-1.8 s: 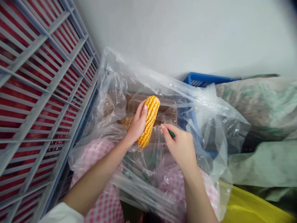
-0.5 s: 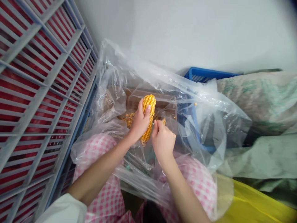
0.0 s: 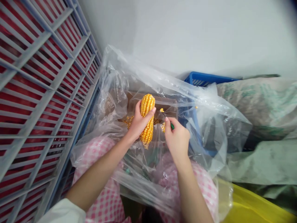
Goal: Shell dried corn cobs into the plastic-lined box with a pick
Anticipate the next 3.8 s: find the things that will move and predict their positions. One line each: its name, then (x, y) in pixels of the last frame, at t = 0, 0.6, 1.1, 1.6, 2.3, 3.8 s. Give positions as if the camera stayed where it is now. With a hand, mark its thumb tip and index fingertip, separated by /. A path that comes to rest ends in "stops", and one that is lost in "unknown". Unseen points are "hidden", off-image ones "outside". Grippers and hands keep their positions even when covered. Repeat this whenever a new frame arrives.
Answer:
yellow dried corn cob: (148, 120) (145, 113) (153, 119) (151, 125) (148, 118) (151, 122)
green-handled metal pick: (169, 122) (160, 125) (166, 128) (159, 122) (165, 127) (158, 128)
left hand: (153, 109)/(146, 100) (145, 103)/(138, 96) (148, 105)/(150, 98) (145, 109)/(148, 106) (142, 104)/(143, 98) (151, 111)/(148, 102)
right hand: (167, 120)/(164, 122) (161, 125)/(158, 125) (163, 124)/(160, 126) (159, 119)/(159, 126) (161, 125)/(162, 132) (158, 128)/(156, 132)

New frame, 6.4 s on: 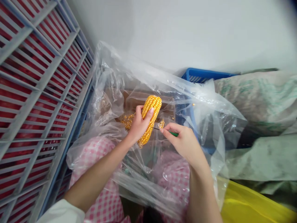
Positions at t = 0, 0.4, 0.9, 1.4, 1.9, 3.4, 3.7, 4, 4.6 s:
yellow dried corn cob: (149, 120) (145, 116) (139, 114) (144, 119) (145, 118) (147, 115) (145, 116) (151, 124) (150, 120)
green-handled metal pick: (167, 132) (160, 130) (165, 129) (162, 129) (159, 130) (163, 135) (158, 133) (165, 135) (167, 136)
left hand: (152, 109)/(148, 109) (144, 103)/(141, 106) (134, 100)/(135, 104) (146, 105)/(143, 110) (145, 105)/(143, 109) (148, 106)/(143, 106) (147, 105)/(142, 107) (155, 112)/(151, 113) (152, 105)/(150, 110)
right hand: (162, 129)/(164, 137) (156, 126)/(155, 132) (156, 125)/(157, 131) (157, 127)/(160, 135) (156, 127)/(155, 133) (160, 133)/(161, 140) (156, 132)/(155, 135) (160, 133)/(163, 139) (163, 133)/(167, 142)

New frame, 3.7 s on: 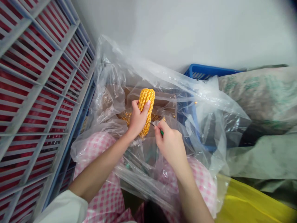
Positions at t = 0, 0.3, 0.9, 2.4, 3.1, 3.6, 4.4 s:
yellow dried corn cob: (146, 113) (151, 121) (150, 117) (139, 109) (142, 110) (144, 111) (140, 110)
green-handled metal pick: (159, 129) (165, 132) (168, 133) (165, 126) (159, 127) (152, 125) (158, 130)
left hand: (148, 102)/(142, 104) (156, 109)/(152, 110) (153, 101)/(151, 107) (135, 94)/(135, 100) unknown
right hand: (156, 129)/(155, 132) (160, 130)/(163, 136) (164, 130)/(167, 138) (159, 120)/(161, 128) (153, 126)/(153, 129) (152, 124)/(151, 127) (153, 126)/(157, 133)

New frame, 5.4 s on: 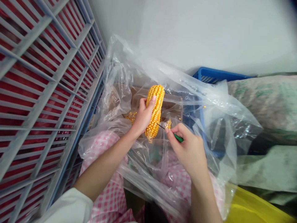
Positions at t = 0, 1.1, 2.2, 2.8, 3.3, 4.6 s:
yellow dried corn cob: (155, 112) (155, 111) (156, 111) (151, 111) (148, 109) hidden
green-handled metal pick: (173, 134) (173, 135) (171, 136) (162, 133) (166, 130) (175, 133)
left hand: (154, 97)/(152, 102) (155, 98)/(153, 101) (158, 100)/(154, 102) (153, 99)/(148, 102) (143, 94)/(144, 101) unknown
right hand: (168, 131)/(172, 139) (169, 132)/(173, 141) (167, 133)/(171, 141) (162, 130)/(162, 136) (163, 124)/(164, 130) (167, 128)/(168, 133)

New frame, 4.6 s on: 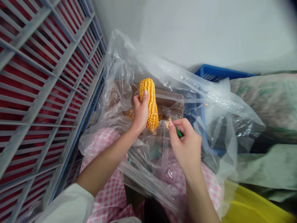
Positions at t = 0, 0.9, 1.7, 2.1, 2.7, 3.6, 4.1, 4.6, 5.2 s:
yellow dried corn cob: hidden (152, 106) (148, 105) (147, 107) (145, 104) (149, 105) (149, 108) (147, 106) (149, 110)
green-handled metal pick: (176, 130) (170, 132) (156, 126) (186, 126) (165, 128) (167, 132) (167, 131) (171, 132) (164, 132)
right hand: (169, 126)/(169, 130) (167, 129)/(170, 137) (156, 129)/(154, 134) (178, 119)/(178, 125) (165, 126)/(164, 133) (164, 128)/(166, 136) (164, 125)/(163, 129) (167, 129)/(171, 138) (161, 128)/(164, 137)

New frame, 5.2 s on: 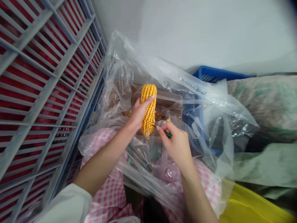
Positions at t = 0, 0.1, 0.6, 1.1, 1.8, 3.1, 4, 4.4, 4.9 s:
yellow dried corn cob: (148, 110) (148, 109) (147, 111) (152, 113) (147, 111) (149, 107) (142, 108) stops
green-handled metal pick: (164, 131) (164, 131) (170, 133) (171, 137) (162, 127) (171, 138) (161, 127) (169, 129) (170, 132)
left hand: (155, 96)/(151, 99) (153, 94)/(150, 98) (151, 95)/(149, 97) (158, 98)/(153, 101) (148, 96)/(148, 101) (154, 94)/(150, 94) (138, 93)/(143, 98) (139, 91)/(140, 94) (138, 90)/(139, 93)
right hand: (160, 128)/(163, 136) (159, 127)/(161, 135) (166, 130)/(172, 138) (165, 135)/(172, 142) (161, 125)/(160, 130) (166, 135)/(171, 143) (161, 124)/(159, 131) (163, 126)/(164, 133) (166, 130)/(169, 137)

